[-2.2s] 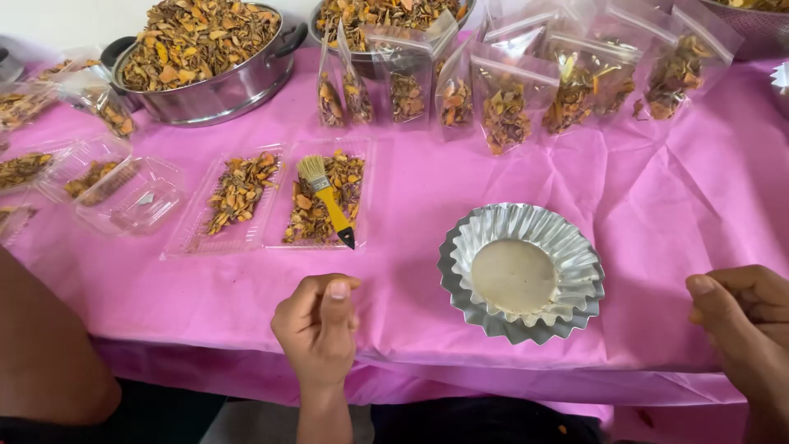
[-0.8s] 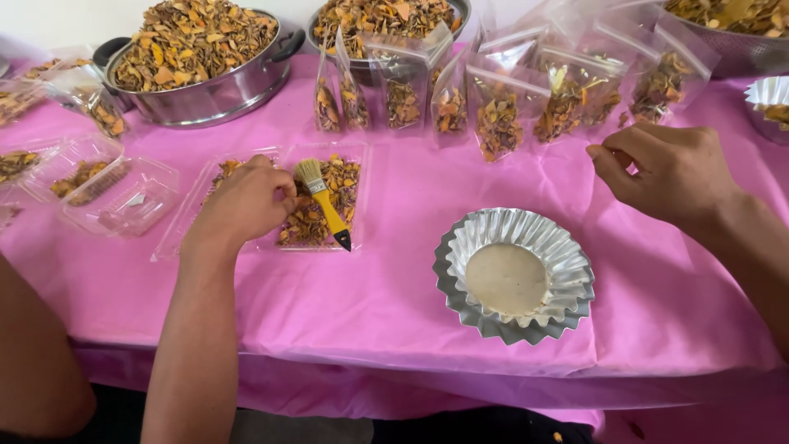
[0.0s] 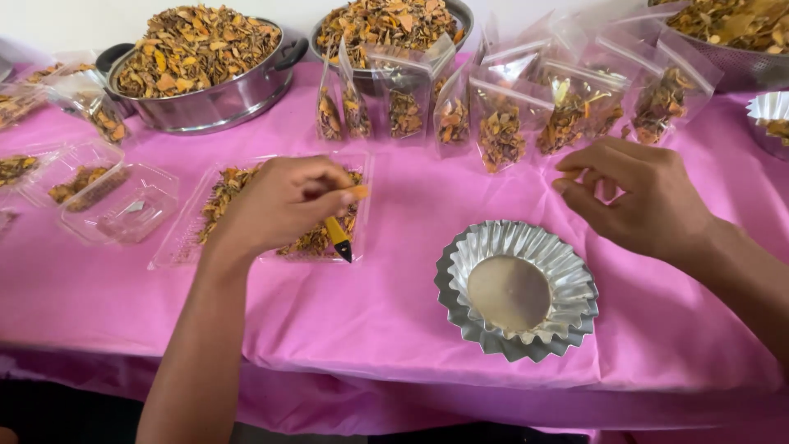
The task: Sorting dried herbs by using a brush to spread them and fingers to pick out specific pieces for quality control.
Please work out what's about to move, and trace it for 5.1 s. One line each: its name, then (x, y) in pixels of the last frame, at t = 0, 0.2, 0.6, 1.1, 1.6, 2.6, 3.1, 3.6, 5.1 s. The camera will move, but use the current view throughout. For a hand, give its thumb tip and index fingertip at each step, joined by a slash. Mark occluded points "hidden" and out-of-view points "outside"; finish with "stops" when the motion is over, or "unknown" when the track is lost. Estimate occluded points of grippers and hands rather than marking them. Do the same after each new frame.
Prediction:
yellow-handled brush: (334, 229) (334, 229) (334, 229) (334, 229) (334, 229) (334, 229) (334, 229) (334, 229) (335, 183)
oval orange dried slice: (357, 192) (452, 200) (509, 219) (518, 231) (517, 234) (511, 211) (510, 214) (508, 210) (514, 228)
narrow orange dried slice: hidden hidden (516, 216) (513, 231) (512, 234) (506, 204) (505, 207) (504, 203) (506, 223)
left hand: (352, 199)/(351, 203) (442, 205)/(450, 201) (493, 223)/(498, 215) (344, 186)/(323, 201) (467, 251)/(458, 233) unknown
right hand: (560, 183)/(560, 175) (503, 231)/(494, 185) (515, 231)/(501, 216) (538, 237)/(518, 226) (536, 239)/(521, 233) (522, 216)/(518, 208) (521, 222)/(515, 211) (517, 216)/(515, 208) (526, 233)/(520, 223)

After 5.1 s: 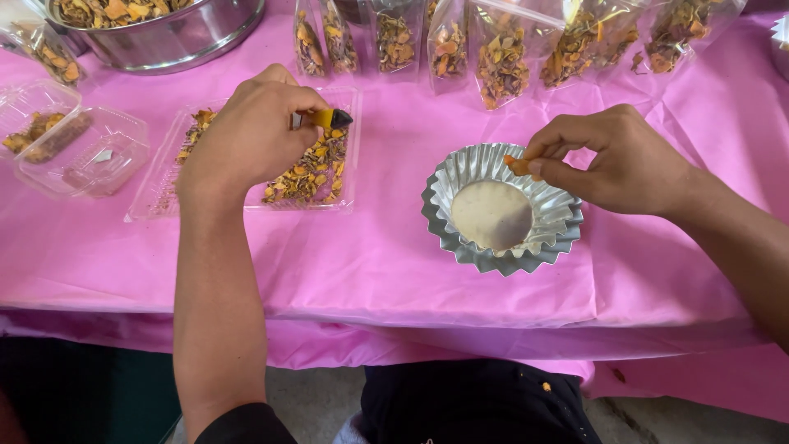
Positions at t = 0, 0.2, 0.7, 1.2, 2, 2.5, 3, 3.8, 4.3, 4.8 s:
yellow-handled brush: (320, 118) (318, 104) (306, 89) (271, 63) (259, 67) (289, 78) (294, 75) (296, 76) (287, 74) (296, 78)
fluted metal tin: (501, 203) (501, 203) (501, 203) (501, 203) (501, 203) (541, 200) (601, 192) (629, 126) (698, 169) (781, 222)
fluted metal tin: (499, 259) (499, 259) (499, 259) (499, 259) (499, 259) (531, 253) (592, 198) stops
oval orange dried slice: (519, 166) (519, 171) (514, 164) (612, 238) stops
narrow orange dried slice: (510, 160) (511, 168) (504, 165) (556, 219) stops
left hand: (310, 131)/(328, 130) (312, 120)/(320, 123) (309, 105)/(323, 102) (282, 84)/(277, 94) (277, 79)/(264, 98) (307, 83)/(296, 105) (308, 84)/(282, 113) (311, 84)/(279, 113) (301, 86)/(287, 117) (310, 87)/(286, 119)
right hand: (533, 170)/(526, 159) (534, 170)/(527, 165) (528, 166)/(511, 149) (513, 165)/(505, 148) (435, 164)/(410, 170) (564, 178)/(544, 142) (613, 164)/(612, 140) (676, 84)/(710, 99) unknown

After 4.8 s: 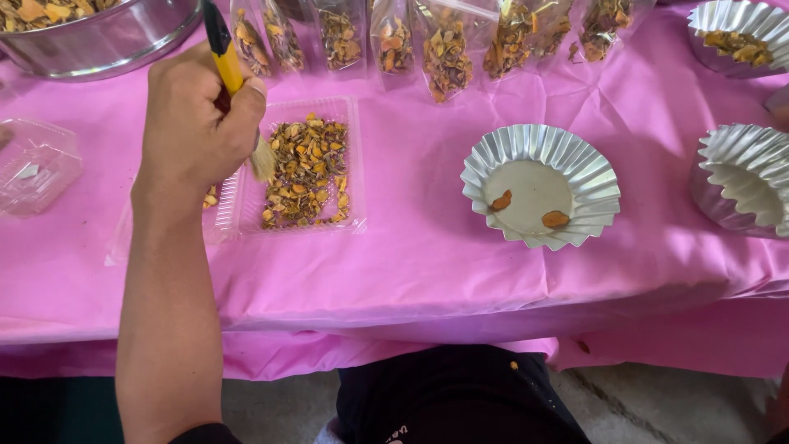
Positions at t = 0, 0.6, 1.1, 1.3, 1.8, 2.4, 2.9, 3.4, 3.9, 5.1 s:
yellow-handled brush: (232, 76) (254, 93) (251, 95) (243, 89) (257, 92) (392, 90) (367, 125) (368, 141) (380, 156) (367, 120)
open clear clamshell tray of dried herbs: (244, 173) (264, 181) (336, 183) (336, 183) (354, 197) (373, 204) stops
brownish dried herb piece: hidden hidden hidden hidden hidden hidden (464, 145) (467, 140) (473, 146) (552, 183)
left hand: (252, 86)/(228, 121) (284, 88)/(243, 129) (282, 82)/(243, 130) (279, 79)/(242, 131) (292, 81)/(268, 132) (433, 101)/(389, 117) (429, 125)/(414, 131) (420, 128)/(393, 145) (430, 150)/(412, 156) (409, 96)/(375, 120)
right hand: (728, 179)/(721, 166) (382, 234)/(352, 219) (475, 260)/(482, 223) (447, 273)/(433, 220) (453, 199)/(457, 198) (426, 169)/(421, 175) (464, 153)/(460, 155) (476, 142)/(470, 150) (472, 143)/(465, 150) (483, 158)/(484, 162)

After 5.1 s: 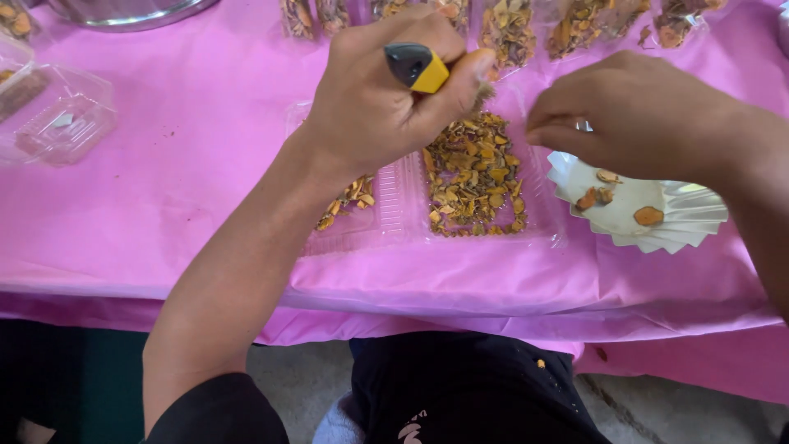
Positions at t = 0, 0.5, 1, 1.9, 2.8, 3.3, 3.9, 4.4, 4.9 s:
yellow-handled brush: (428, 74) (431, 80) (422, 78) (430, 120) (406, 69) (410, 73) (421, 74) (415, 71) (414, 79)
thin dried herb slice: hidden hidden hidden (536, 92) (551, 93) (554, 97) (598, 116) (599, 129) (601, 141)
left hand: (480, 49)/(436, 76) (479, 58)/(434, 78) (469, 49)/(427, 79) (500, 89)/(472, 113) (466, 36)/(457, 64) (464, 38)/(452, 72) (477, 44)/(463, 70) (471, 37)/(452, 62) (474, 48)/(454, 71)
right hand: (536, 136)/(533, 142) (506, 155)/(477, 160) (484, 145)/(480, 149) (539, 100)/(550, 107) (554, 98)/(560, 88) (558, 98)/(558, 87) (609, 107)/(607, 106) (508, 136)/(518, 151) (497, 156)/(489, 167)

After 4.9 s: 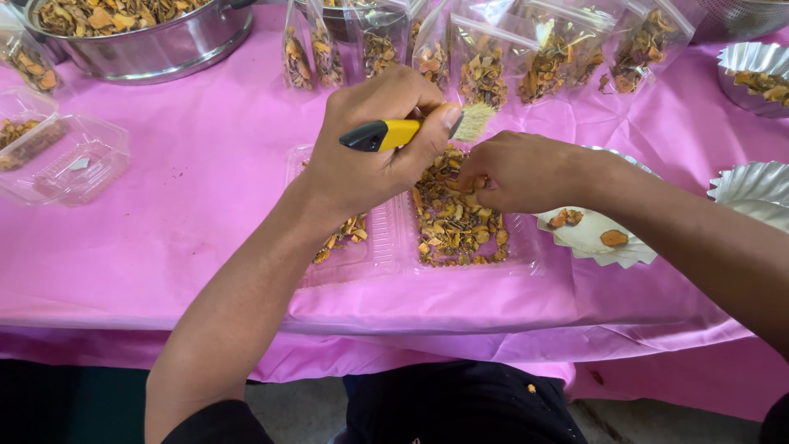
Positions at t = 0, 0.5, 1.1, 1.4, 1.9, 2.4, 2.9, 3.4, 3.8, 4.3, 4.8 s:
yellow-handled brush: (402, 132) (403, 138) (405, 150) (422, 160) (421, 145) (402, 121) (408, 123) (419, 134) (417, 130) (416, 134) (419, 137)
lobed yellow dried slice: (469, 185) (482, 168) (500, 151) (515, 127) (522, 127) (526, 137) (609, 207) stops
left hand: (450, 108)/(435, 125) (449, 115)/(429, 136) (451, 123)/(437, 141) (467, 140)/(445, 164) (455, 128)/(440, 147) (445, 106)/(440, 124) (450, 103)/(433, 124) (460, 112)/(437, 139) (464, 113)/(447, 132) (462, 116)/(436, 139) (461, 120)/(440, 136)
right hand: (480, 191)/(474, 201) (490, 171)/(486, 170) (515, 156)/(512, 153) (527, 133)/(523, 137) (535, 135)/(533, 137) (534, 142)/(537, 141) (590, 179)/(571, 165) outside (531, 386)/(544, 399) (606, 207)/(606, 201) (502, 182)/(482, 190)

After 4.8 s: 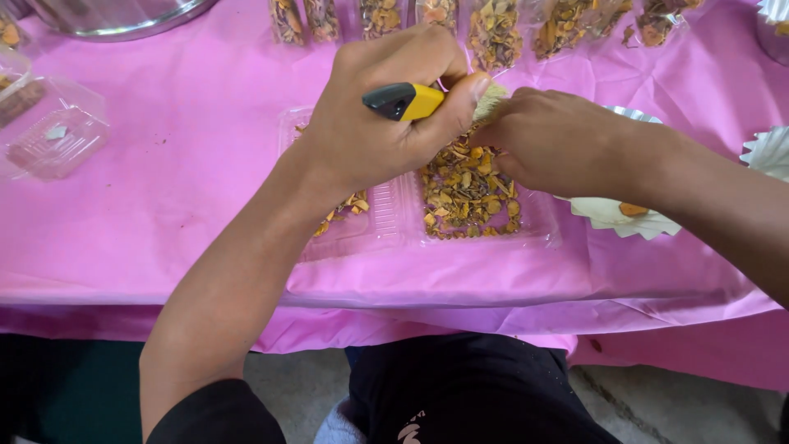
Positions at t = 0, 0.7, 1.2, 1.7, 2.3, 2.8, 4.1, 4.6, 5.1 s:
yellow-handled brush: (425, 101) (411, 97) (412, 99) (402, 107) (408, 108) (454, 130) (414, 91) (404, 86) (396, 86)
yellow-brown dried slice: hidden hidden (435, 145) (513, 110) (541, 95) (543, 89) (589, 176) stops
left hand: (475, 79)/(451, 100) (461, 63)/(435, 90) (461, 67)/(439, 93) (460, 71)/(439, 97) (472, 74)/(465, 92) (497, 101)/(449, 134) (468, 58)/(461, 81) (458, 53)/(446, 76) (447, 42)/(441, 67)
right hand: (514, 153)/(492, 161) (427, 166)/(429, 155) (434, 150)/(442, 149) (525, 108)/(515, 119) (539, 88)/(543, 110) (539, 81)/(542, 100) (514, 116)/(523, 127) (432, 104)/(435, 96) (442, 85)/(443, 91)

